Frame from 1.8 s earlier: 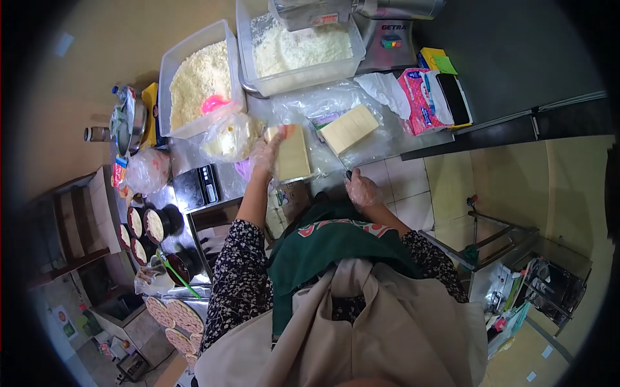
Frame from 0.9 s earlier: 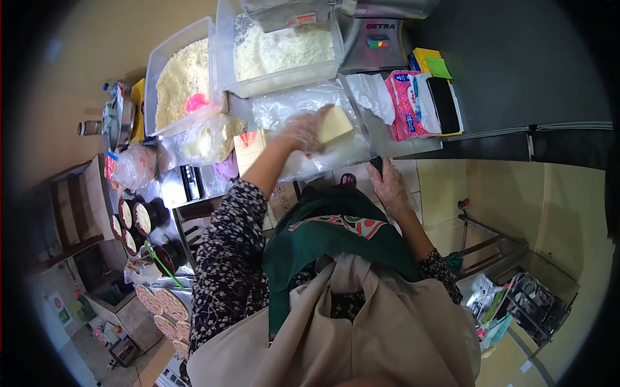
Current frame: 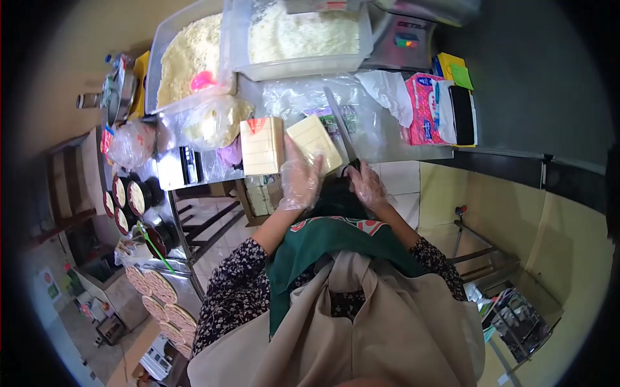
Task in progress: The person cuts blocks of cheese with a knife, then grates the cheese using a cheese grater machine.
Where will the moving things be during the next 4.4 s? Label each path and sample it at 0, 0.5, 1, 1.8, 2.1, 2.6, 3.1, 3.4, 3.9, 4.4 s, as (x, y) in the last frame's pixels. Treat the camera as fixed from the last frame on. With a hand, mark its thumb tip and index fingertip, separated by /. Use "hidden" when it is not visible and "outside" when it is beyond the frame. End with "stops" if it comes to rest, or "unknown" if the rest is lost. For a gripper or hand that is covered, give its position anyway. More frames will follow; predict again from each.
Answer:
black-handled kitchen knife: (342, 129) (376, 137) (349, 125) (344, 122) (348, 134) (349, 142) (350, 137) (354, 144) (380, 120) (363, 90)
pale yellow cheese block: (315, 145) (348, 132) (347, 132) (348, 132) (350, 133) (349, 131) (351, 131) (349, 130) (341, 130) (344, 130)
clear plastic cheese wrapper: (315, 145) (347, 127) (346, 129) (348, 129) (349, 130) (349, 129) (350, 128) (348, 126) (340, 126) (341, 124)
left hand: (323, 156)/(293, 142) (365, 158)/(355, 110) (340, 163)/(322, 108) (350, 160)/(330, 105) (350, 160)/(328, 104) (349, 163)/(328, 103) (351, 162)/(330, 105) (346, 162)/(327, 102) (332, 150)/(321, 97) (331, 106)/(327, 102)
right hand: (347, 169)/(354, 163) (375, 166)/(385, 162) (364, 170)/(375, 169) (355, 162)/(369, 161) (361, 175)/(376, 176) (362, 181)/(376, 181) (357, 171)/(369, 170) (358, 173)/(371, 170) (389, 151)/(399, 142) (342, 105)/(343, 98)

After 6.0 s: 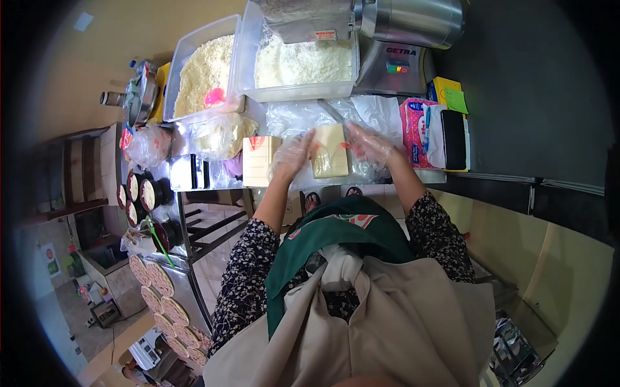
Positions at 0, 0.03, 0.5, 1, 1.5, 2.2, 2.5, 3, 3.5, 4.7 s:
black-handled kitchen knife: (334, 114) (334, 114) (334, 114) (334, 114) (353, 135) (341, 146) (345, 147) (353, 145) (357, 148) (341, 167)
clear plastic cheese wrapper: (329, 155) (329, 155) (321, 165) (318, 176) (313, 176) stops
left hand: (307, 131)/(312, 146) (310, 134)/(310, 147) (301, 128)/(301, 137) (304, 130)/(296, 133) (290, 127)/(290, 115) (307, 110)/(314, 105) (326, 114)/(331, 111) (330, 114)/(337, 108) (330, 117)/(338, 105) (330, 119)/(330, 114)
right hand: (349, 124)/(349, 133) (347, 128)/(348, 137) (345, 152)/(344, 159) (363, 188)/(369, 185) (377, 166)/(377, 146) (353, 176)/(365, 177) (353, 176)/(365, 177) (353, 176)/(363, 176) (349, 176)/(361, 177) (346, 187)/(360, 186)

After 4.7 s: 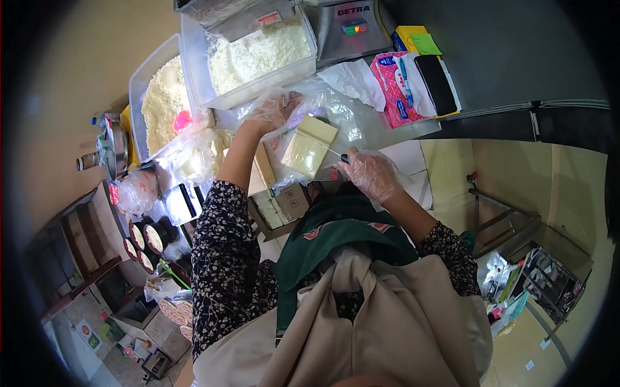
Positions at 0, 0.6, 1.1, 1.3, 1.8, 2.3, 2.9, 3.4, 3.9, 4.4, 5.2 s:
black-handled kitchen knife: (326, 148) (324, 152) (325, 153) (332, 157) (325, 152) (318, 149) (309, 144) (297, 144) (299, 138) (335, 128) (304, 135)
clear plastic cheese wrapper: (301, 168) (301, 168) (301, 168) (301, 168) (301, 168) (297, 171) (295, 166) (299, 167) (298, 164) (311, 156) (317, 159)
left hand: (301, 102)/(300, 97) (296, 105)/(297, 99) (298, 110)/(303, 97) (299, 109)/(303, 93) (295, 109)/(299, 93) (279, 153)/(283, 153) (278, 137)/(283, 147) (281, 147)/(283, 155) (273, 139)/(279, 136) (271, 165)/(280, 163) (335, 166)/(340, 171)
right hand: (341, 165)/(355, 159) (337, 166)/(350, 161) (337, 165)/(349, 160) (335, 163)/(348, 159) (334, 164)/(348, 158) (334, 168)/(346, 162) (334, 173)/(346, 169) (328, 174)/(333, 161) (327, 171)/(323, 161) (358, 162)/(359, 160) (340, 153)/(350, 144)

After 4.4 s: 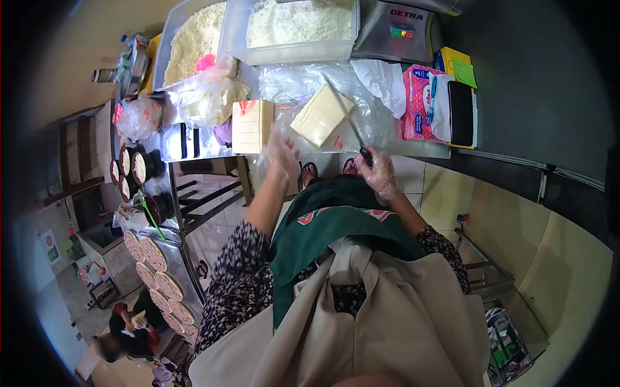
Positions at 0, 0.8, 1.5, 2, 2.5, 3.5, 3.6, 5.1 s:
black-handled kitchen knife: (349, 118) (315, 115) (321, 127) (324, 133) (334, 140) (331, 137) (336, 131) (323, 123)
clear plastic cheese wrapper: (316, 137) (320, 142) (317, 139) (317, 139) (317, 139) (325, 125) (325, 122) (319, 134)
left hand: (275, 132)/(283, 133) (335, 155)/(339, 161) (262, 85)/(269, 89) (306, 81)/(309, 78) (312, 85)/(310, 70) (326, 119)/(317, 83) (322, 123)/(311, 83) (304, 67)/(312, 56)
right hand: (358, 158)/(360, 156) (345, 143)/(356, 138) (341, 151)/(353, 147) (340, 152)/(352, 149) (337, 147)/(348, 146) (336, 145)/(349, 143) (339, 143)/(353, 139) (339, 161)/(352, 159)

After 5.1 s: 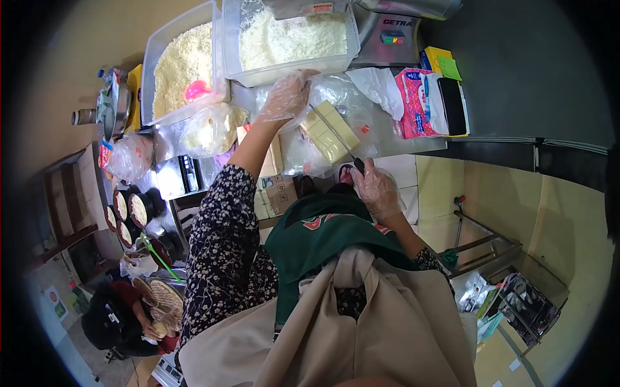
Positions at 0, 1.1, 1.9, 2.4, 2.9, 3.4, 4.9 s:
black-handled kitchen knife: (337, 136) (345, 158) (339, 141) (357, 112) (363, 126) hidden (358, 128)
pale yellow cheese block: (329, 132) (329, 132) (329, 132) (332, 137) (331, 145) stops
cut chunk of cheese: hidden hidden hidden hidden (305, 104) outside hidden
left hand: (311, 83)/(316, 72) (326, 88)/(335, 83) (322, 100)/(323, 86) (327, 115)/(311, 92) (311, 103)/(294, 93) outside unknown
right hand: (356, 171)/(367, 166) (349, 166)/(359, 165) (346, 167)/(356, 163) (378, 144)/(390, 139) (373, 127)/(375, 110) unknown

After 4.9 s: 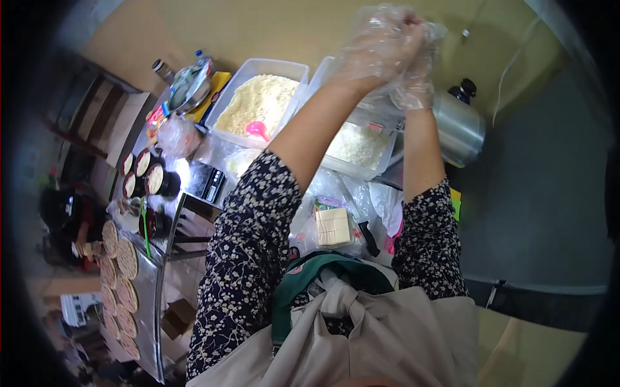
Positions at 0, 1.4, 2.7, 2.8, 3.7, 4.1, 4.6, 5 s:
cut chunk of cheese: hidden hidden hidden hidden hidden hidden (332, 182) (406, 82)
metal grater press lever with plate: (397, 53) (400, 79) (394, 75) (396, 73) (380, 72) (395, 56) (411, 42) (409, 42)
left hand: (425, 29)/(417, 23) (412, 90)/(413, 84) (370, 144)/(356, 101) (360, 183)/(355, 150) (350, 212)/(351, 198) (359, 208)/(355, 209) (335, 179)/(327, 162) (397, 93)/(406, 66)
right hand: (391, 29)/(390, 18) (386, 79)/(386, 78) (397, 78)/(390, 77) (412, 76)/(402, 68) (412, 40)/(407, 59) (428, 2)/(423, 21) outside outside

